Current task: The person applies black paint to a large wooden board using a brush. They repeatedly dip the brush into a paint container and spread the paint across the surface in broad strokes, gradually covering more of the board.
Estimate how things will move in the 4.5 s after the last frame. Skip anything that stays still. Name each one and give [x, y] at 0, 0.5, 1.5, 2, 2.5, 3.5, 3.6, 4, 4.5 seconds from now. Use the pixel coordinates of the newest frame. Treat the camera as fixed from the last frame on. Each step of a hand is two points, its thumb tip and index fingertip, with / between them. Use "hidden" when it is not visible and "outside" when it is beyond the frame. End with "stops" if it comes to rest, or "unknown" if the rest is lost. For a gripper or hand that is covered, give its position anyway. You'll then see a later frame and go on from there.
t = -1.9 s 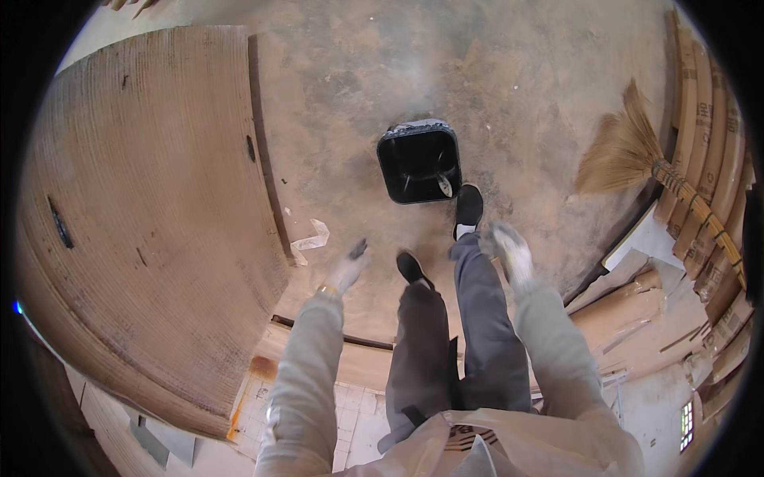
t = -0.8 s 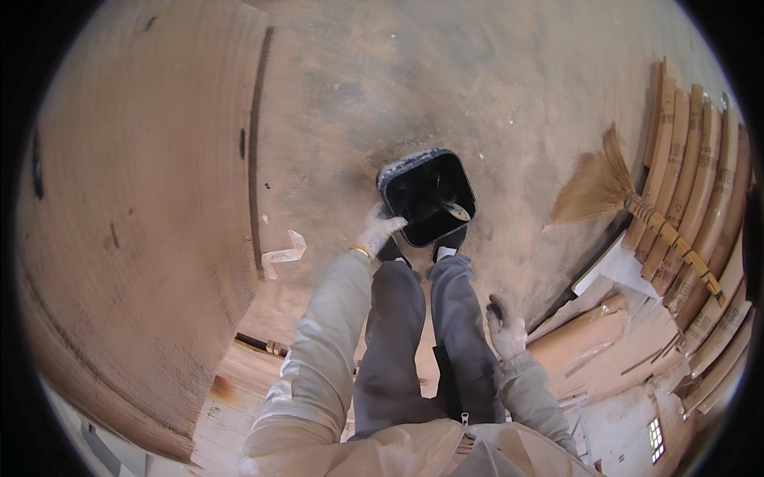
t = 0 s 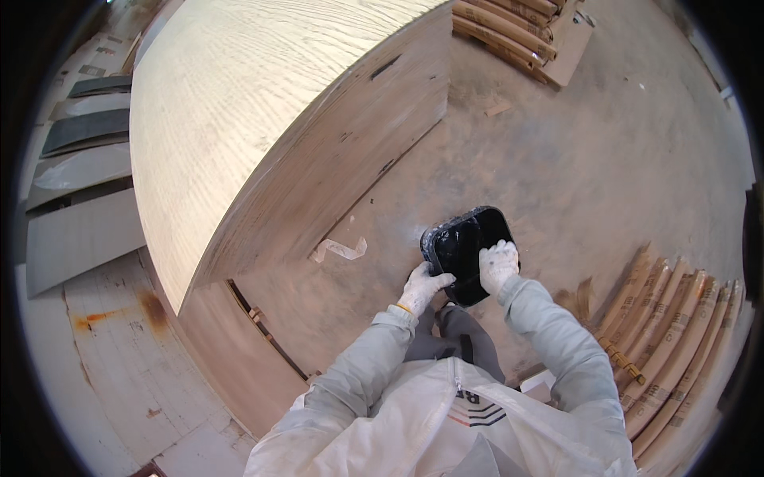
square paint bucket: [468, 254] [503, 240] outside outside outside stops
wide black paint brush: [482, 236] [516, 215] outside outside outside outside outside outside [318, 78]
left hand: [451, 276]/[442, 265] [488, 268]/[486, 259] outside outside outside [213, 152]/[211, 154] [209, 205]/[201, 205] [218, 262]/[203, 261] [214, 267]/[199, 269]
right hand: [488, 264]/[488, 259] [540, 239]/[534, 229] outside outside outside outside outside outside [342, 51]/[336, 46]

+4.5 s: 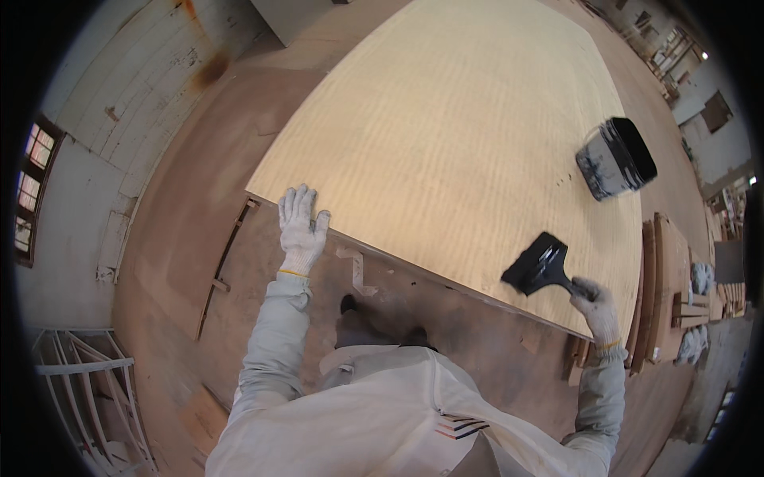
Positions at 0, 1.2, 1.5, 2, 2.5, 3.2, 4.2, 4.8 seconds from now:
wide black paint brush: [546, 268] [405, 120] [442, 217] [381, 82] [399, 57] [384, 58] [506, 265] [516, 143]
left hand: [324, 212]/[312, 191] [274, 192]/[283, 180] [273, 192]/[283, 180] [274, 193]/[282, 185] [264, 194]/[272, 188] [263, 189]/[272, 187] [253, 277]/[265, 278] [271, 182]/[273, 177]
right hand: [574, 297]/[575, 280] [418, 141]/[422, 131] [443, 252]/[451, 233] [396, 92]/[395, 86] [414, 61]/[415, 58] [407, 61]/[403, 61] [520, 290]/[520, 276] [532, 162]/[532, 151]

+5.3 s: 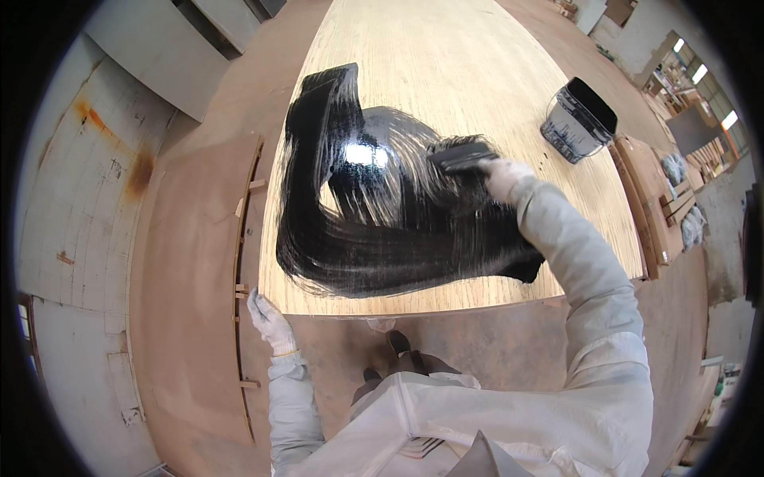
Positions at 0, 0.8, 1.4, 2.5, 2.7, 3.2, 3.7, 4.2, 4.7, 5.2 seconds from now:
wide black paint brush: [467, 159] [420, 167] [416, 190] [513, 179] [539, 252] [515, 304] [504, 282] [429, 308] [345, 178] [383, 228]
left hand: [259, 299]/[257, 291] [270, 313]/[269, 306] [278, 306]/[280, 300] [258, 304]/[259, 296] [252, 303]/[256, 297] [248, 298]/[252, 290] [260, 293]/[262, 286] [270, 292]/[276, 285] [278, 294]/[283, 283] [270, 298]/[275, 297]
right hand: [490, 175]/[482, 167] [453, 165]/[443, 154] [449, 202]/[440, 186] [530, 209]/[529, 197] [557, 272]/[555, 257] [526, 345]/[525, 323] [523, 314]/[522, 297] [454, 344]/[451, 321] [367, 200]/[368, 187] [420, 255]/[411, 231]

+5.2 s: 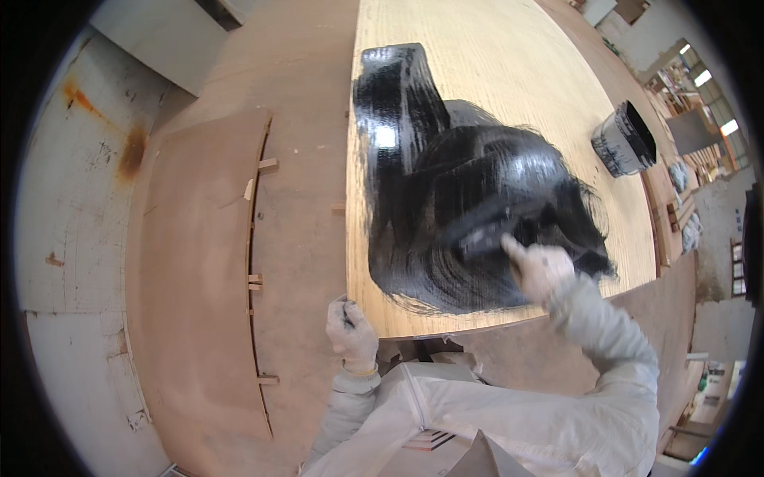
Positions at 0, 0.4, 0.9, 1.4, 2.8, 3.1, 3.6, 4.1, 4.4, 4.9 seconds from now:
wide black paint brush: [483, 233] [503, 242] [535, 128] [478, 96] [474, 108] [500, 123] [536, 133] [519, 127] [415, 97] [369, 73]
left hand: [349, 305]/[354, 302] [346, 302]/[348, 296] [351, 304]/[353, 300] [350, 305]/[353, 303] [341, 315]/[346, 316] [345, 310]/[349, 312] [350, 308]/[356, 308] [350, 312]/[355, 310] [351, 317]/[355, 316] [353, 319]/[357, 319]
right hand: [521, 264]/[512, 239] [533, 275]/[531, 253] [546, 147]/[539, 138] [494, 113]/[493, 112] [500, 114]/[500, 112] [530, 133]/[523, 131] [553, 151]/[548, 148] [538, 133]/[530, 125] [455, 97]/[439, 88] [403, 67]/[385, 62]

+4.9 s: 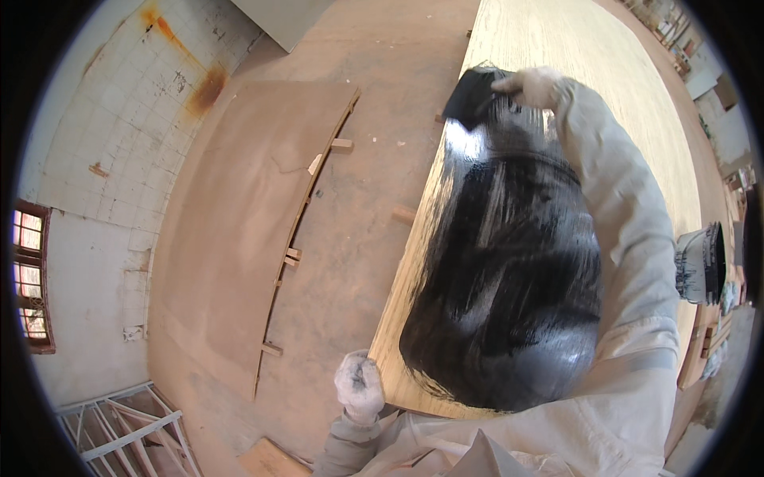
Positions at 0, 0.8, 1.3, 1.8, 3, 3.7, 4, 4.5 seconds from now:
wide black paint brush: [477, 97] [492, 109] [489, 161] [501, 192] [468, 286] [418, 328] [420, 357] [411, 350]
left hand: [367, 364]/[371, 365] [374, 354]/[376, 355] [371, 348]/[375, 345] [371, 341]/[378, 340] [351, 434]/[356, 434] [346, 420]/[353, 423] [351, 422]/[358, 424] [348, 414]/[354, 419]
right hand: [517, 103]/[498, 90] [533, 117]/[507, 102] [529, 180]/[503, 160] [543, 217]/[525, 191] [508, 308]/[488, 281] [470, 351]/[447, 319] [468, 375]/[446, 346] [472, 366]/[446, 340]

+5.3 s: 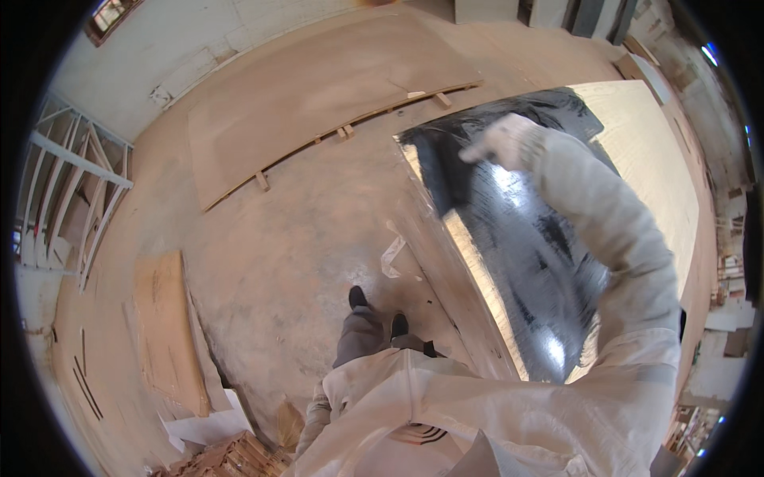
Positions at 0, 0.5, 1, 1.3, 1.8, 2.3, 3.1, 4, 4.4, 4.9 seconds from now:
wide black paint brush: [450, 167] [474, 180] [439, 154] [443, 158] [467, 177] [463, 161] [488, 236] [531, 308] [510, 290] [500, 271]
left hand: [327, 375]/[328, 376] [324, 365]/[329, 368] [322, 362]/[326, 366] [322, 362]/[326, 365] [322, 358]/[326, 362] [317, 366]/[322, 368] [324, 367]/[329, 370] [337, 423]/[343, 427] [356, 437]/[360, 439] [368, 443]/[374, 445]
right hand: [503, 157]/[473, 155] [515, 155]/[483, 158] [479, 130]/[450, 133] [488, 131]/[453, 139] [504, 163]/[486, 157] [515, 150]/[479, 148] [529, 218]/[504, 216] [559, 307]/[553, 289] [535, 287]/[535, 262] [524, 265]/[517, 245]

